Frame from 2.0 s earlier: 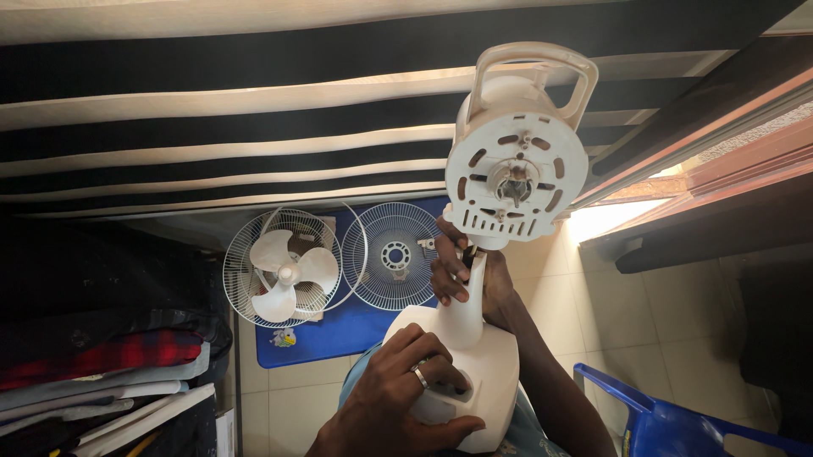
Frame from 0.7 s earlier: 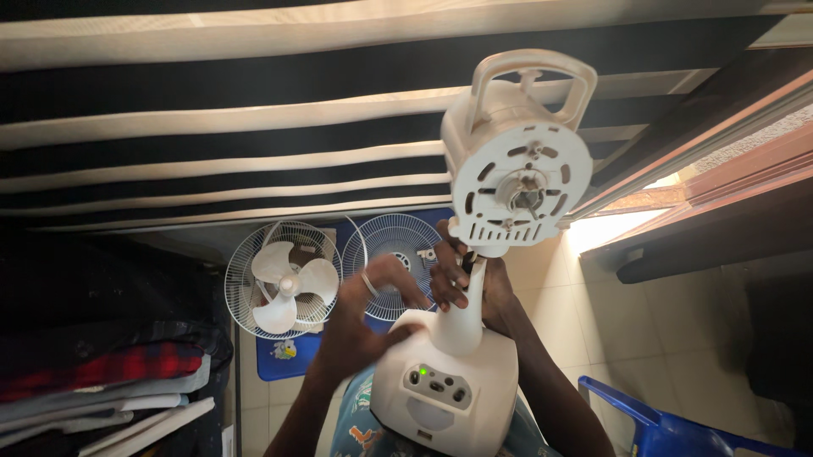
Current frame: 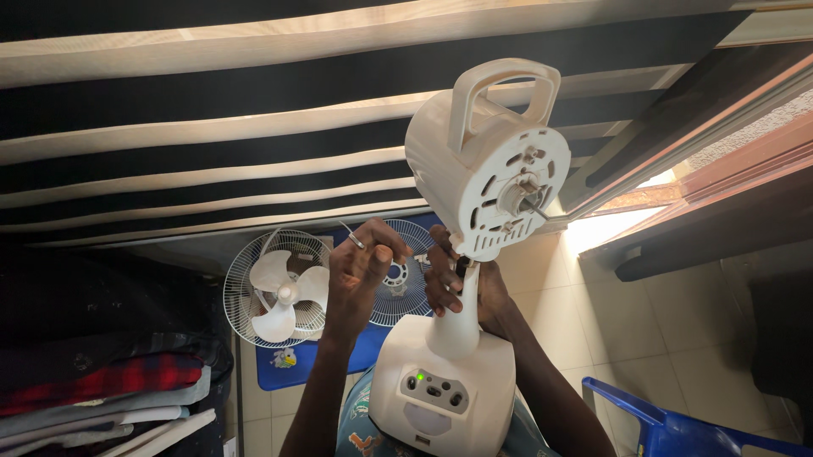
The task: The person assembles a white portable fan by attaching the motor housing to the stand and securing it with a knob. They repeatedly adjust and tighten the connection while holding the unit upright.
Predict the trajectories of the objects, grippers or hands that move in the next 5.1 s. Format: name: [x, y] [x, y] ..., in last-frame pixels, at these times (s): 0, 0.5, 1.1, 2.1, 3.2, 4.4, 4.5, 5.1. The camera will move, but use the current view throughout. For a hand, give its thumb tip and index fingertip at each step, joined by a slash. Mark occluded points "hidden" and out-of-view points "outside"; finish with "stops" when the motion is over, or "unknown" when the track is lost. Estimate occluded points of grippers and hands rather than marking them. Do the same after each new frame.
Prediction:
white fan motor housing: [486, 168] [477, 169] [469, 174] [465, 172] [490, 186] [477, 194] [476, 194] [502, 189]
white fan stand with control panel: [445, 382] [444, 382] [444, 383] [445, 382] [434, 348] [439, 344] [438, 344] [433, 363]
left hand: [385, 252]/[400, 258] [385, 258]/[400, 262] [385, 258]/[400, 262] [404, 265]/[380, 186] [378, 277]/[445, 284] [353, 253]/[440, 209] [354, 255]/[438, 209] [389, 173]/[430, 167]
right hand: [486, 240]/[455, 256] [475, 238]/[456, 258] [473, 242]/[457, 259] [474, 241]/[458, 262] [499, 247]/[478, 266] [508, 247]/[479, 278] [510, 249]/[476, 277] [494, 243]/[480, 277]

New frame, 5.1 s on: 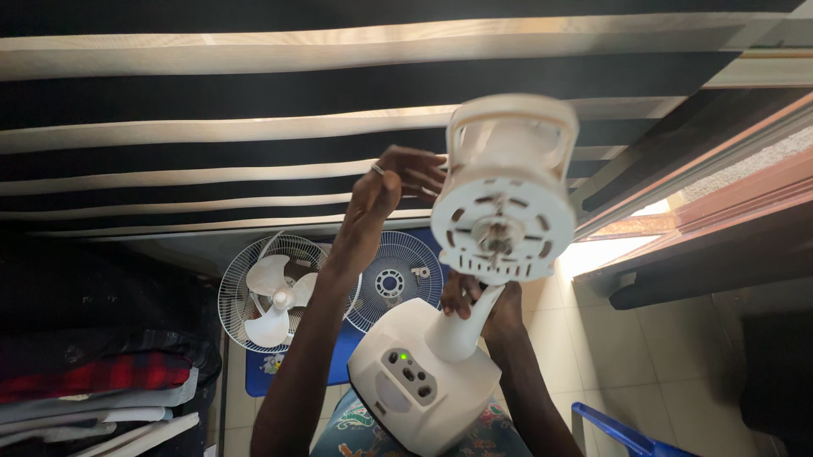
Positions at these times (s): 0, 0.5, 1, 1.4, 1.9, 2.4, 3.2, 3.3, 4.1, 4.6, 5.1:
white fan motor housing: [504, 201] [557, 149] [554, 156] [551, 162] [508, 181] [452, 201] [404, 206] [412, 205] [415, 188] [422, 193] [419, 197]
white fan stand with control panel: [426, 373] [449, 352] [446, 354] [448, 356] [426, 367] [423, 374] [423, 372] [425, 370] [443, 361] stops
left hand: [393, 180]/[434, 175] outside/[448, 370] [430, 391]/[442, 377] [438, 392]/[443, 373] [420, 307]/[428, 226] [440, 243]/[418, 174] [401, 238]/[400, 224] [405, 237]/[402, 223] [408, 219]/[426, 204] [412, 225]/[438, 218] [414, 231]/[431, 222]
right hand: [494, 255]/[478, 288] [523, 220]/[499, 254] [512, 222]/[494, 253] [511, 223]/[497, 257] [488, 234]/[463, 276] [443, 252]/[426, 271] [408, 316]/[416, 268] [407, 312]/[416, 268] [430, 290]/[418, 263] [420, 297]/[411, 267] [430, 285]/[419, 262]

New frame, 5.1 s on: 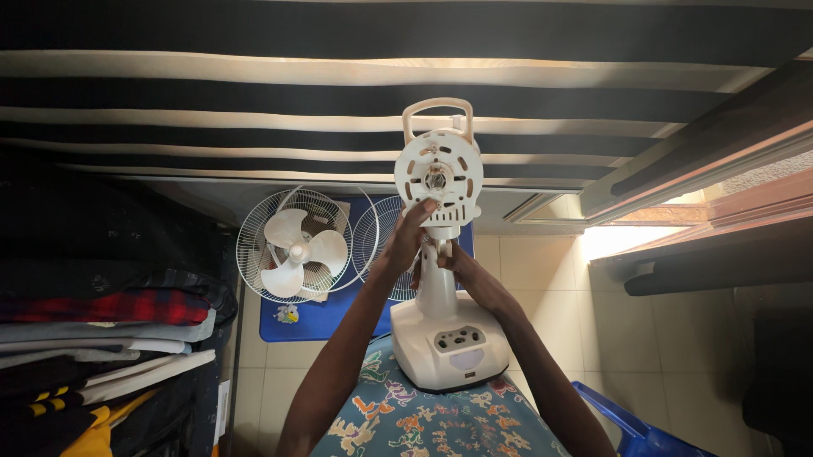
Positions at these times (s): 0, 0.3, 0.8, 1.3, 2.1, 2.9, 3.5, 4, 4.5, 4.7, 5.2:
white fan motor housing: [438, 170] [434, 169] [441, 165] [423, 158] [392, 162] [400, 166] [382, 160] [395, 173] [399, 197] [395, 195] [380, 181]
white fan stand with control panel: [448, 335] [447, 336] [446, 337] [444, 337] [422, 326] [403, 302] [410, 292] [397, 313] [388, 324] [406, 298] [406, 298]
left hand: [431, 203]/[448, 198] [428, 198]/[444, 192] [432, 198]/[430, 180] [407, 189]/[445, 181] [347, 196]/[380, 178] [350, 194]/[371, 175] [381, 200]/[371, 174] [377, 194]/[407, 197] [385, 215]/[406, 230] [382, 213]/[402, 229] [371, 202]/[392, 221]
right hand: [440, 259]/[431, 237] [442, 256]/[433, 240] [440, 249]/[432, 238] [434, 255]/[432, 229] [390, 263]/[432, 219] [386, 248]/[419, 215] [393, 247]/[429, 213] [387, 268]/[424, 237] [380, 296]/[401, 254] [422, 278]/[422, 265] [449, 234]/[447, 217]

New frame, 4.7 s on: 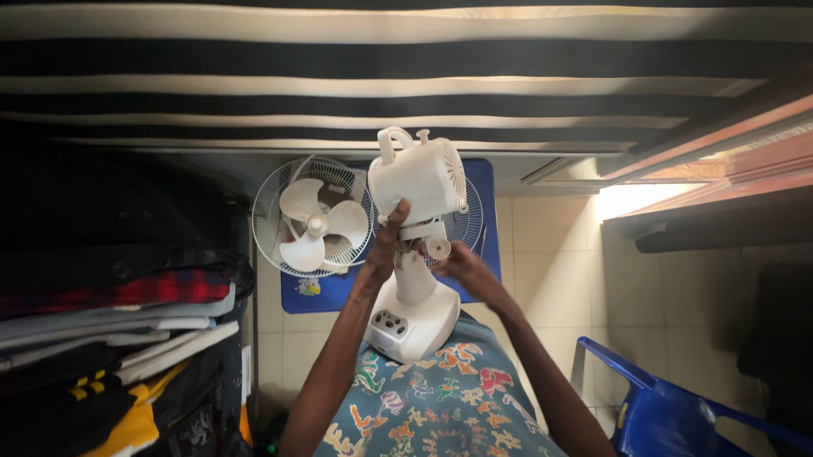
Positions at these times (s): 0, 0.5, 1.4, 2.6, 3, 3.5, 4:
white fan motor housing: [417, 180] [399, 164] [398, 159] [419, 156] [438, 159] stops
small round white knob: hidden hidden [463, 209] [485, 206] [487, 214] [516, 206] [500, 220]
left hand: [403, 203]/[423, 216] [391, 190]/[413, 207] [390, 182]/[413, 196] [408, 180]/[429, 190] [424, 179]/[445, 196] [421, 188]/[440, 200] [422, 191]/[439, 197]
right hand: [443, 262]/[441, 246] [467, 210]/[464, 192] [467, 207]/[468, 200] [488, 210]/[489, 194] [487, 230]/[492, 201] [524, 216]/[519, 192] [512, 226]/[506, 210]

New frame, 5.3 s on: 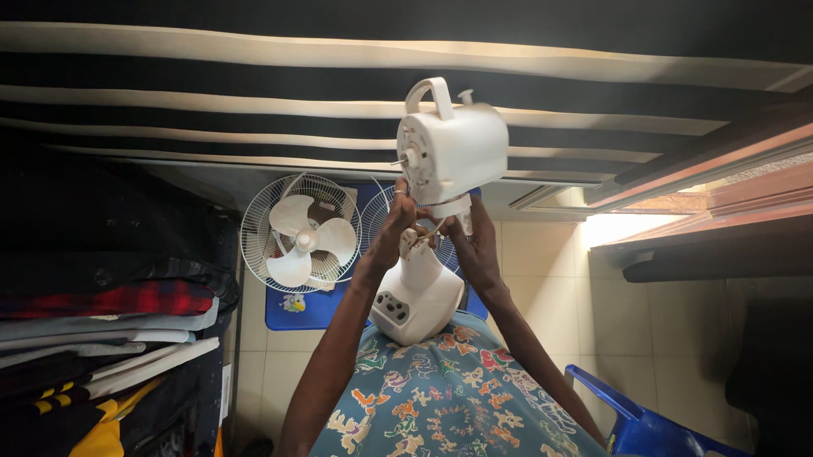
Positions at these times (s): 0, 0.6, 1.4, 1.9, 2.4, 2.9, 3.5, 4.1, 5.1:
white fan motor housing: [452, 152] [426, 168] [445, 179] [452, 181] [416, 176] [412, 171] [436, 168] [475, 163] [451, 186]
left hand: [403, 203]/[413, 170] [403, 202]/[430, 205] [414, 199]/[430, 200] [404, 208]/[413, 175] [365, 194]/[409, 183] [355, 178]/[422, 170] [413, 190]/[433, 199] [375, 189]/[419, 170] [423, 214]/[424, 192]
right hand: [450, 219]/[453, 197] [443, 234]/[464, 206] [511, 157]/[458, 160] [501, 178]/[469, 166] [453, 174]/[470, 174] [461, 174]/[465, 179] [422, 209]/[483, 161] [532, 190]/[487, 155] [514, 181]/[467, 165]

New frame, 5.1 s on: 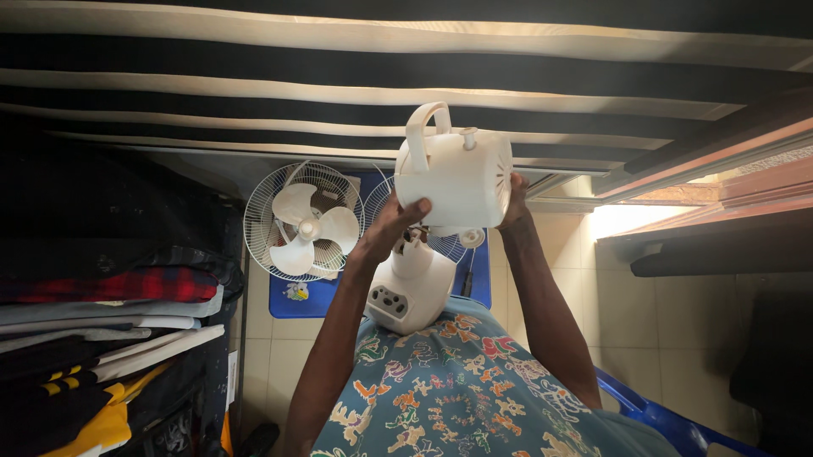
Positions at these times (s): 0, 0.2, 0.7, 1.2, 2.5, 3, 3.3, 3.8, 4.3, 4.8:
white fan motor housing: [453, 176] [444, 171] [422, 162] [415, 167] [418, 165] [420, 164] [420, 165] [419, 162] [423, 163] [416, 161]
small round white knob: hidden hidden [492, 221] [510, 234] [522, 216] [485, 229] [459, 225] [459, 226] [462, 230] [468, 223]
left hand: [424, 205]/[426, 183] [427, 207]/[428, 190] [402, 191]/[421, 187] [392, 193]/[412, 185] [399, 193]/[414, 179] [401, 191]/[418, 181] [400, 190]/[420, 183] [398, 190]/[420, 184] stops
right hand: [518, 170]/[470, 155] [505, 156]/[461, 147] [498, 208]/[486, 189] [561, 208]/[513, 186] [545, 207]/[495, 188] [483, 232]/[480, 215] [455, 240]/[458, 216] [457, 237]/[466, 223] [458, 248]/[466, 232] [472, 224]/[466, 211]

